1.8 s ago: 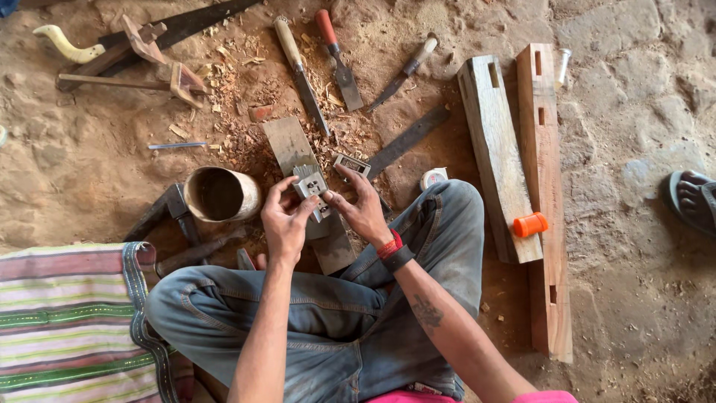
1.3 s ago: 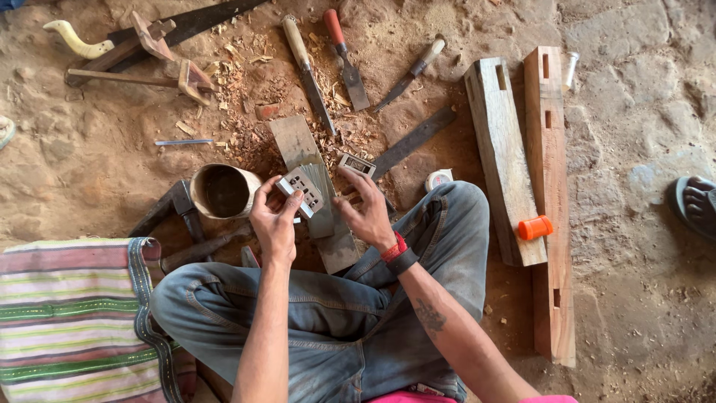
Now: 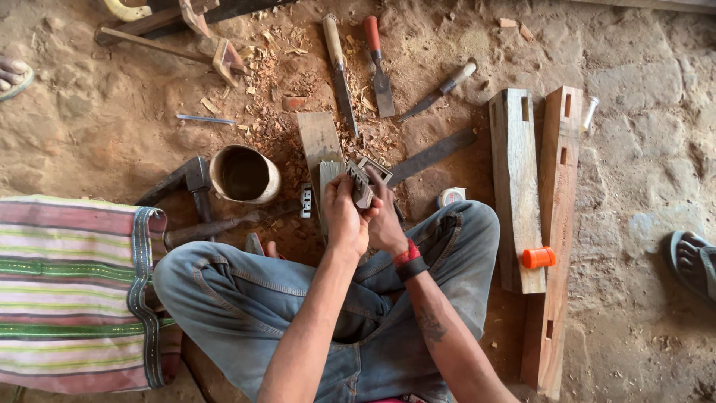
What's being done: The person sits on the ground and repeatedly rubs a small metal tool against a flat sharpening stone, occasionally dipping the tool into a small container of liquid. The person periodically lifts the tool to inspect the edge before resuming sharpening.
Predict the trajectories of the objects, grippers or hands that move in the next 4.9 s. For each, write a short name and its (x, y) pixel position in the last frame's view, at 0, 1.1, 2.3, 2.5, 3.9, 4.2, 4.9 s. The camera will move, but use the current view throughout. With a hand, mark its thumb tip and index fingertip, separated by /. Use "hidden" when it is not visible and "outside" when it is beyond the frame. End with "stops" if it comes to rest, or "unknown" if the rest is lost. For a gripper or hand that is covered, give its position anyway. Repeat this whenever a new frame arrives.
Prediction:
small slotted metal blade plate: (358, 184) (308, 197) (320, 182) (324, 223) (327, 218) (330, 209) (323, 193)
left hand: (344, 176)/(352, 176) (301, 178)/(290, 171) (314, 175)/(301, 178) (316, 188)/(305, 193) (321, 196)/(310, 201) (323, 183)/(311, 187) (317, 180)/(302, 183)
right hand: (355, 214)/(362, 176) (337, 240)/(347, 175) (326, 263)/(324, 208) (330, 285)/(331, 227) (332, 291)/(334, 231) (331, 280)/(333, 218) (327, 276)/(332, 210)

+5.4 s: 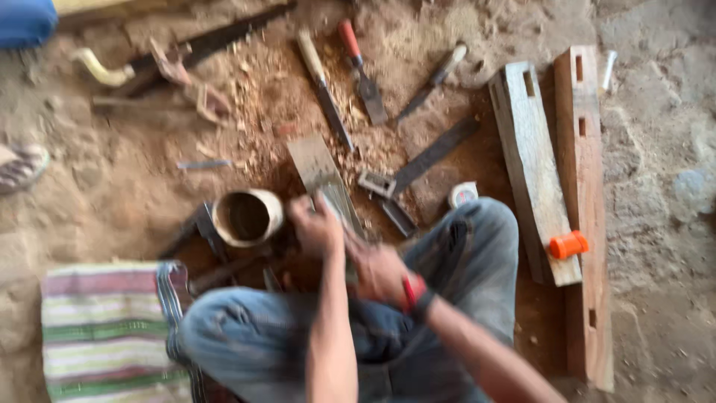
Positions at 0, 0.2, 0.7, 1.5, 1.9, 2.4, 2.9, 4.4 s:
small slotted metal blade plate: (330, 213) (329, 212) (334, 220) (323, 194) (331, 211) (328, 204) (326, 202) (322, 200)
left hand: (318, 194)/(307, 203) (320, 199)/(310, 207) (325, 204)/(315, 208) (312, 179)/(302, 185) (320, 193)/(310, 201) (318, 187)/(305, 193) (317, 191)/(306, 200) (311, 189)/(303, 200)
right hand: (345, 292)/(341, 231) (352, 288)/(340, 227) (353, 295)/(341, 228) (346, 272)/(336, 212) (344, 288)/(339, 228) stops

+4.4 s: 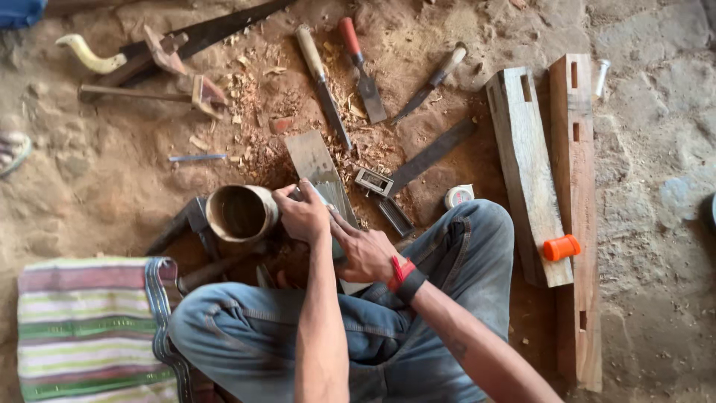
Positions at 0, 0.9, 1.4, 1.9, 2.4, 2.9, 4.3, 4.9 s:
right hand: (340, 283)/(333, 222) (342, 283)/(333, 223) (337, 273)/(332, 215) (345, 276)/(331, 219) (336, 280)/(333, 222) (334, 288)/(333, 226) (342, 245)/(331, 209) unknown

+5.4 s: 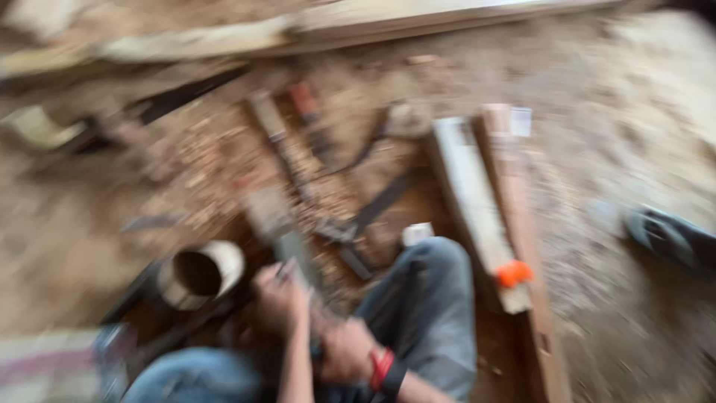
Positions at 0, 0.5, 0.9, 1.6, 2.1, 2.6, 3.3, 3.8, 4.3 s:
small slotted metal blade plate: (294, 278) (293, 275) (298, 293) (277, 245) (278, 250) (284, 253) (229, 239) (192, 255) hidden
left hand: (286, 264)/(278, 272) (288, 258)/(276, 266) (291, 269)/(278, 279) (272, 235)/(262, 247) (271, 239)/(261, 250) (273, 236)/(261, 247) (213, 218)/(201, 223) (204, 262)/(184, 243) (215, 270)/(212, 256)
right hand: (301, 350)/(295, 294) (305, 353)/(292, 291) (313, 370)/(308, 304) (305, 331)/(298, 274) (312, 334)/(300, 273) (317, 328)/(301, 271) (312, 311)/(323, 243) (314, 312)/(308, 247) (316, 306)/(308, 248)

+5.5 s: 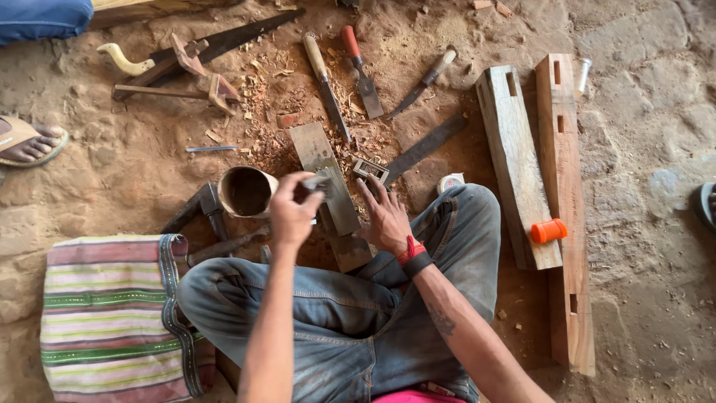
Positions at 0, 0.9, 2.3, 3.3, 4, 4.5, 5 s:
small slotted metal blade plate: (314, 185) (331, 199) (367, 207) (337, 191) (334, 192) (328, 193) (322, 194)
left hand: (319, 194)/(311, 178) (329, 200)/(318, 179) (362, 210)/(346, 192) (337, 195)/(322, 179) (334, 194)/(318, 178) (323, 198)/(308, 182) (314, 196)/(300, 182)
right hand: (359, 237)/(361, 178) (339, 184)/(335, 173) (254, 197)/(251, 196) (343, 173)/(336, 161) (347, 171)/(341, 154) (338, 188)/(339, 183) (349, 204)/(351, 199)

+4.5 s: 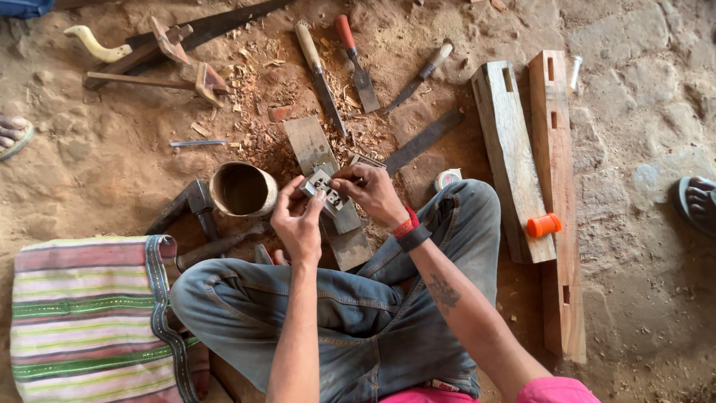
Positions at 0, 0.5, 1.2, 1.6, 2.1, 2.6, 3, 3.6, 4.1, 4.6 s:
small slotted metal blade plate: (323, 189) (318, 190) (321, 195) (318, 197) (315, 200) (320, 203) (315, 191) (327, 213) (331, 221) (334, 227)
left hand: (320, 194)/(303, 178) (310, 192)/(294, 178) (318, 192)/(296, 176) (309, 191)/(296, 176) (308, 188)/(294, 182) (316, 195)/(305, 197) (310, 182)/(297, 186) (316, 189)/(302, 194) (320, 189)/(306, 192) (324, 191)/(310, 195)
right hand: (334, 183)/(335, 178) (345, 200)/(346, 194) (346, 205)/(342, 205) (343, 207)/(336, 208) (352, 246)/(353, 207) (342, 274)/(335, 230) (342, 266)/(333, 217) (338, 282)/(334, 225) (338, 285)/(336, 228) (341, 293)/(341, 236)

